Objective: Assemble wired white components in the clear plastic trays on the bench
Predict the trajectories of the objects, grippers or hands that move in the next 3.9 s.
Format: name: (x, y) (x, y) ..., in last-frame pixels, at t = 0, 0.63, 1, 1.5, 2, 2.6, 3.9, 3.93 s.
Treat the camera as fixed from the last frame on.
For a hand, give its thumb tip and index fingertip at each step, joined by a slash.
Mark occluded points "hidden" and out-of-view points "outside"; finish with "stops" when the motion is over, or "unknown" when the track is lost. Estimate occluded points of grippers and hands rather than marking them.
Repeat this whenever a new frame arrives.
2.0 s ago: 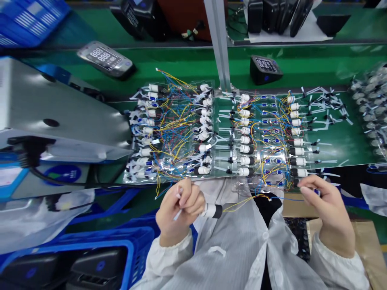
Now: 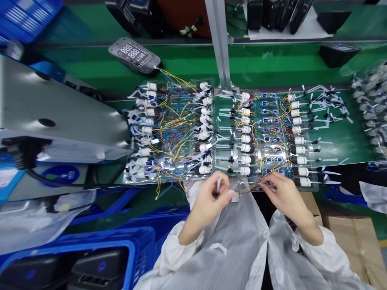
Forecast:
white cylindrical component with wires: (233, 196) (246, 186) (245, 182) (238, 181) (237, 179) (245, 188) (242, 184) (243, 184)
left hand: (232, 189)/(228, 188) (258, 180)/(258, 185) (252, 177)/(252, 181) (244, 173)/(243, 179) (244, 172)/(244, 178) (251, 188)/(257, 186) (253, 189)/(252, 173) (253, 189)/(252, 173)
right hand: (262, 184)/(261, 185) (267, 183)/(265, 185) (270, 180)/(269, 182) (271, 179)/(271, 181) (260, 184)/(257, 182) (262, 182)/(260, 185) (260, 188)/(257, 184) (260, 188)/(257, 184)

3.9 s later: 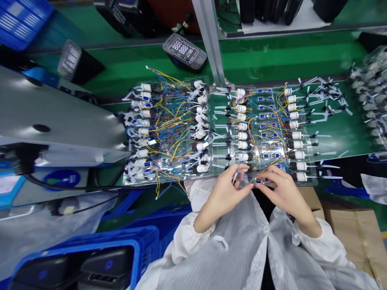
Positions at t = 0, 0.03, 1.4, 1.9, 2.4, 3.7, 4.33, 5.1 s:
white cylindrical component with wires: (239, 180) (241, 180) (238, 181) (225, 191) (237, 179) (239, 179) stops
left hand: (251, 185)/(250, 169) (251, 185)/(249, 170) (252, 182)/(247, 170) (223, 173)/(228, 182) (227, 184)/(234, 183) (242, 191)/(243, 192) (246, 190)/(246, 189) (244, 186)/(245, 186)
right hand: (258, 184)/(255, 180) (258, 184)/(255, 180) (256, 190)/(252, 178) (318, 159)/(321, 150) outside/(385, 169) (245, 192)/(241, 193) (248, 190)/(245, 190) (249, 189)/(248, 192)

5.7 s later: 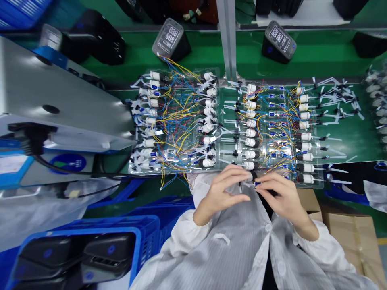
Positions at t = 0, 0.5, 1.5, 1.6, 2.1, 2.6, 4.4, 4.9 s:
white cylindrical component with wires: (249, 165) (249, 165) (239, 180) (241, 181) (238, 181) (239, 178) (233, 172) (227, 181)
left hand: (247, 192)/(249, 182) (237, 169)/(241, 166) (229, 185)/(228, 179) (230, 186)/(230, 179) (231, 180)/(232, 176) (230, 178)/(233, 175) (246, 168)/(248, 167) (175, 186)/(181, 182)
right hand: (259, 189)/(254, 190) (275, 188)/(269, 185) (273, 158)/(269, 150) (273, 154)/(269, 149) (273, 154)/(270, 152) (278, 156)/(276, 156) (271, 170)/(279, 150) (277, 150)/(275, 150)

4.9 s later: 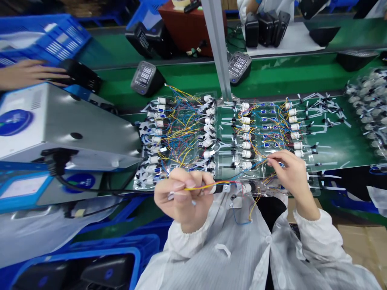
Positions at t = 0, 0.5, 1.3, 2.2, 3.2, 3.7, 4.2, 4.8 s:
white cylindrical component with wires: (219, 187) (217, 174) (227, 180) (228, 175) (236, 179) (243, 182) stops
left hand: (178, 193)/(183, 190) (188, 168)/(192, 170) (213, 167)/(216, 168) (217, 161)/(217, 164) (231, 168)/(231, 168) (243, 171)/(240, 170) (240, 167)/(240, 166) (244, 167)/(243, 168)
right hand: (270, 160)/(268, 160) (280, 156)/(278, 156) (244, 189)/(251, 184) (246, 192)/(252, 181) (243, 187)/(253, 180) (247, 181)/(255, 178) (254, 180)/(251, 173) (257, 179)/(257, 179)

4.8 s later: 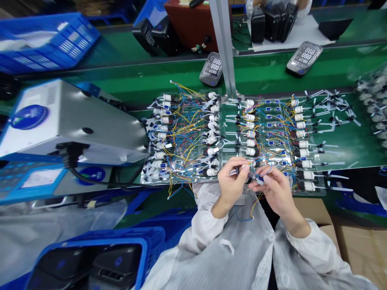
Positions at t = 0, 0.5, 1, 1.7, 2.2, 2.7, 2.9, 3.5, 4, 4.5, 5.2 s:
white cylindrical component with wires: (247, 178) (246, 178) (248, 179) (247, 178) (230, 177) (248, 176) stops
left hand: (248, 165)/(247, 166) (250, 166)/(250, 167) (244, 164)/(247, 165) (247, 161)/(246, 158) (208, 167)/(208, 162) (235, 179)/(238, 171) (234, 182)/(237, 176) (235, 192)/(235, 195) (235, 178)/(237, 178) (253, 186)/(255, 184) (252, 185)/(253, 185)
right hand: (261, 177)/(261, 177) (250, 187)/(255, 176) (252, 179)/(256, 177) (267, 170)/(273, 172) (361, 169)/(361, 172) unknown

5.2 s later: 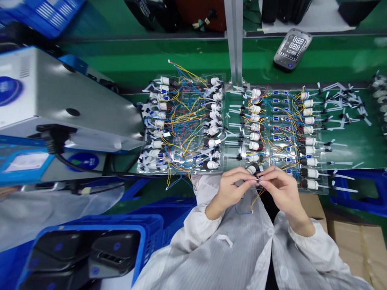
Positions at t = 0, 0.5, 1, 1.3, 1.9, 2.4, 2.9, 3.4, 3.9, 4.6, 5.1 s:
left hand: (256, 181)/(257, 182) (255, 182)/(255, 180) (256, 181)/(257, 181) (257, 183)/(258, 183) (237, 171)/(237, 165) (230, 168)/(229, 164) (232, 170)/(233, 160) (233, 169)/(234, 161) (237, 168)/(241, 158) (264, 176)/(269, 163) (238, 188)/(247, 186)
right hand: (260, 182)/(260, 182) (258, 183)/(258, 183) (260, 183)/(260, 185) (260, 183)/(260, 185) (262, 178)/(260, 175) (260, 173)/(255, 169) (259, 170)/(257, 171) (272, 164)/(268, 165) (252, 173)/(247, 167) (267, 177)/(265, 173) (270, 172)/(270, 173)

